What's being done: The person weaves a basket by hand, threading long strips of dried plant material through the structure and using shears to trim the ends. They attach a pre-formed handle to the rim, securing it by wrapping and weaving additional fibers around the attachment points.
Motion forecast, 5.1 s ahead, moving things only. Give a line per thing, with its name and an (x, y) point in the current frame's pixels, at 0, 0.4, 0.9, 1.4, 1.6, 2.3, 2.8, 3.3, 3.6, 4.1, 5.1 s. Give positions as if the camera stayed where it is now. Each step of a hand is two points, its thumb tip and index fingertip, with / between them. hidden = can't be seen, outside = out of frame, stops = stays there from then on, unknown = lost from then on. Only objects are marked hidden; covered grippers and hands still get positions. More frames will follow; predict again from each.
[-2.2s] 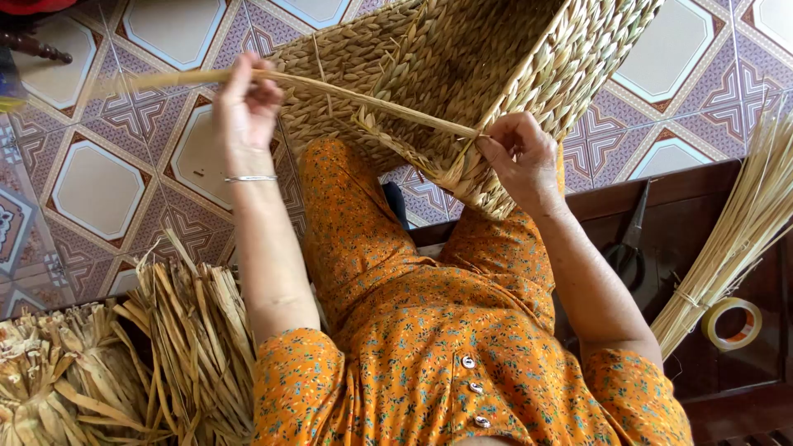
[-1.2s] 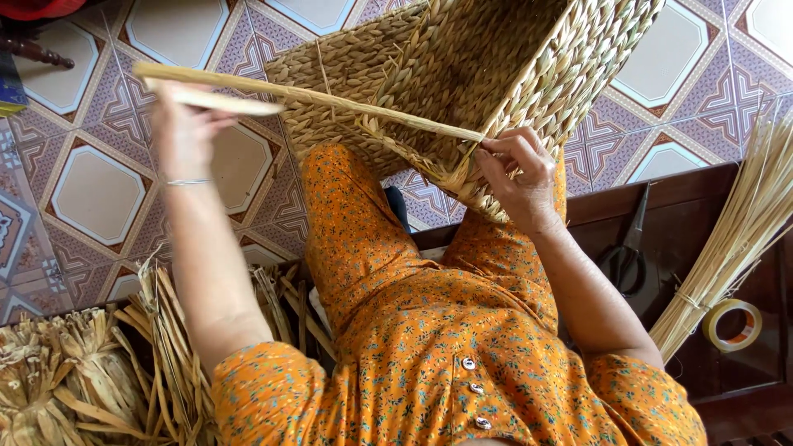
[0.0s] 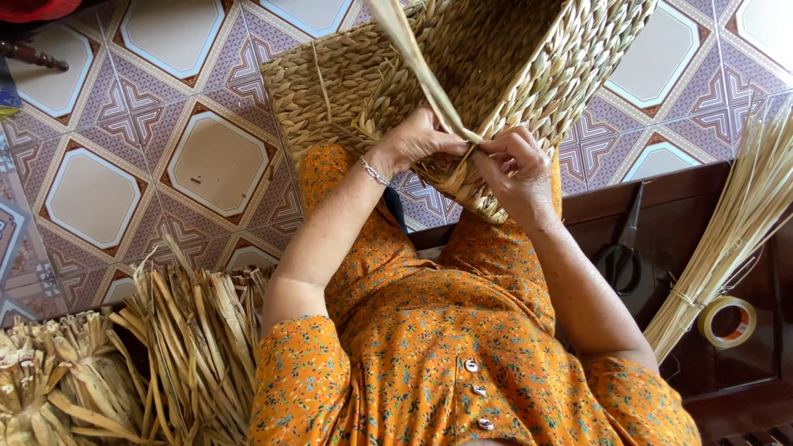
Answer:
long dried plant strip: (406, 47) (371, 63) (384, 59) (388, 34) (398, 34) (462, 126) (547, 218) (568, 252) (563, 248) (509, 216) (457, 195)
left hand: (467, 144)/(468, 137) (455, 136)/(460, 121) (460, 142)/(464, 135) (463, 132)/(467, 130) (474, 140)/(474, 130) (480, 145)/(479, 134) (479, 148)/(479, 132) (479, 151)/(480, 142) (500, 146)/(478, 151) (474, 155)/(468, 159) (418, 112)/(422, 123)
right hand: (479, 157)/(483, 156) (475, 158)/(481, 146) (475, 158)/(482, 144) (482, 148)/(486, 155) (488, 149)/(495, 152) (581, 248)/(578, 249) (662, 315)/(670, 325) (654, 351)/(676, 356) (572, 225)/(570, 212) (505, 214)/(518, 227) (474, 154)/(469, 145)

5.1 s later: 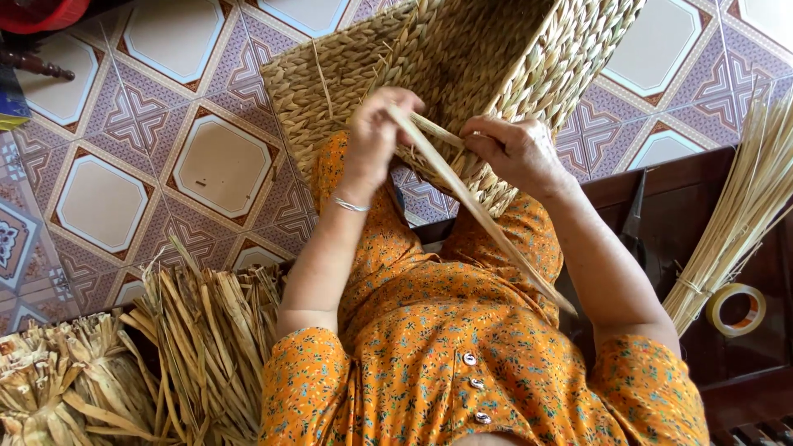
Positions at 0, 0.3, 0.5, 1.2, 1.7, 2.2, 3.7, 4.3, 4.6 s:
long dried plant strip: (452, 183) (262, 112) (254, 71) (273, 73) (299, 66) (338, 115) (376, 56) (428, 112) (488, 180)
left hand: (409, 100)/(414, 112) (284, 68)/(299, 71) (238, 58)/(234, 48) (158, 27)/(157, 16) (340, 95)/(351, 102) (433, 145)/(432, 129) (452, 153)/(456, 149) (456, 149)/(458, 140) (455, 148)/(454, 125)
right hand: (467, 141)/(463, 133) (470, 165)/(462, 132) (467, 161)/(464, 135) (470, 169)/(471, 155) (468, 177)/(459, 161) (467, 180)/(466, 160) (458, 166)/(467, 148) (508, 199)/(511, 202) (616, 284)/(626, 281)

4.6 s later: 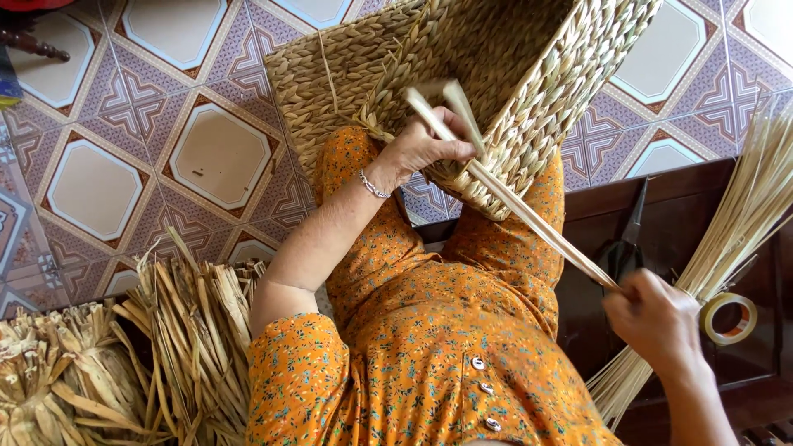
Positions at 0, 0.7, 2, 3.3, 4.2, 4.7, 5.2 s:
long dried plant strip: (496, 186) (554, 261) (516, 241) (315, 94) (327, 97) (395, 58) (421, 43)
left hand: (465, 153)/(464, 130) (468, 162)/(469, 156) (480, 185)/(473, 138) (233, 62)/(215, 55) (368, 108)/(374, 111) (449, 153)/(443, 141) (460, 157)/(458, 148)
right hand: (618, 293)/(628, 290) (635, 363)/(657, 362) (505, 217)/(500, 229) (457, 196)/(456, 166) (465, 189)/(468, 168) (465, 191)/(476, 164) (469, 192)/(481, 161)

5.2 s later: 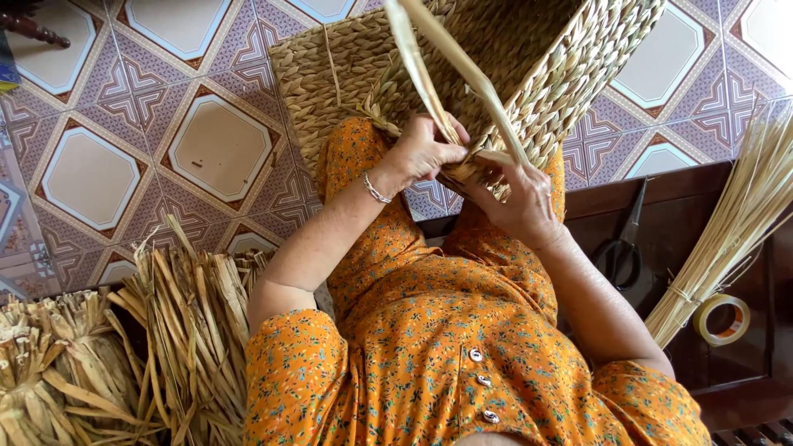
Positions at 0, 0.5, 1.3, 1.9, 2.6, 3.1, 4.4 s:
long dried plant strip: (428, 35) (427, 63) (535, 227) (513, 211) (491, 224) (405, 201) (285, 136)
left hand: (462, 151)/(461, 142) (453, 138)/(454, 134) (458, 161)/(473, 137) (473, 152)/(467, 161) (469, 175)/(463, 142) (401, 159)/(417, 155) (176, 112)/(165, 119)
right hand: (472, 186)/(485, 155) (494, 180)/(503, 188) (621, 329)/(630, 334) (514, 209)/(513, 199) (489, 221)/(499, 236) (466, 184)/(463, 162) (460, 178)/(455, 168)

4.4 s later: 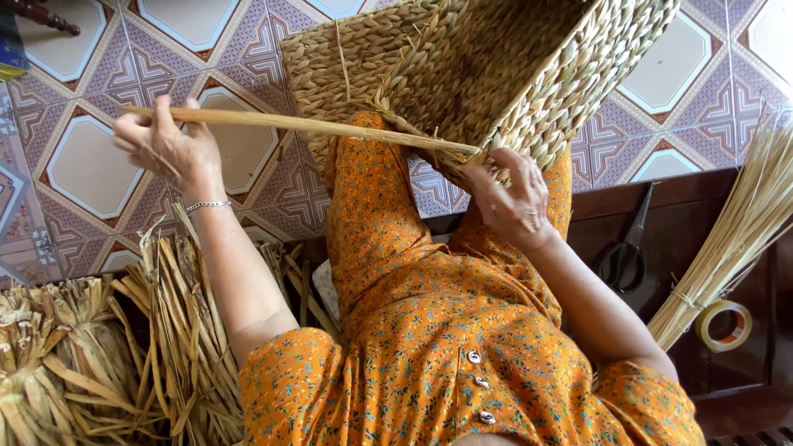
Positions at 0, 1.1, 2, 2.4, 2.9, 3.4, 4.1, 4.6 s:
long dried plant strip: (297, 124) (393, 65) (390, 69) (434, 95) (517, 210) (544, 257) (537, 231) (491, 242)
left hand: (189, 94)/(177, 100) (468, 143)/(470, 135) (476, 145)/(473, 135) (466, 125)/(467, 138) (474, 153)/(485, 137) (474, 159)/(480, 154) (476, 148)/(476, 157) (477, 166)/(472, 156)
right hand: (475, 174)/(471, 164) (480, 181)/(488, 151) (484, 163)/(493, 152) (518, 173)/(512, 180) (590, 325)/(589, 328) (598, 351)/(610, 350) (538, 210)/(533, 194) (473, 226)/(489, 239)

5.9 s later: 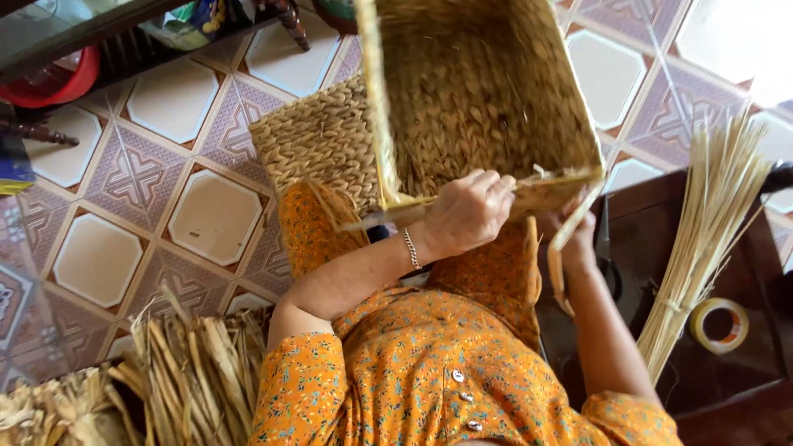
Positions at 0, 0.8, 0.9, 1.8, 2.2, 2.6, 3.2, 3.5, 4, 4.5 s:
woven rectangular basket: (477, 105) (411, 153) (410, 160) (403, 169) (399, 165) (403, 163) (392, 165) stops
long dried plant strip: (560, 242) (573, 208) (564, 216) (316, 33) (332, 54) (308, 61) (359, 55) (388, 42) (439, 61) (413, 62)
left hand: (513, 199)/(505, 188) (465, 184)/(471, 133) (483, 192)/(489, 132) (389, 38)/(425, 54) (279, 32)/(256, 10) (268, 80)/(256, 34) (420, 98)/(426, 108) (479, 137)/(474, 132) (490, 148)/(481, 137) (490, 149)/(483, 137)
right hand: (572, 207)/(571, 212) (557, 213)/(555, 221) (554, 226)/(569, 237) (522, 128)/(510, 121) (506, 120)/(498, 124) (509, 149)/(510, 129) (502, 155)/(522, 131) (502, 157)/(523, 146) (500, 158)/(512, 144) (498, 164)/(505, 155)

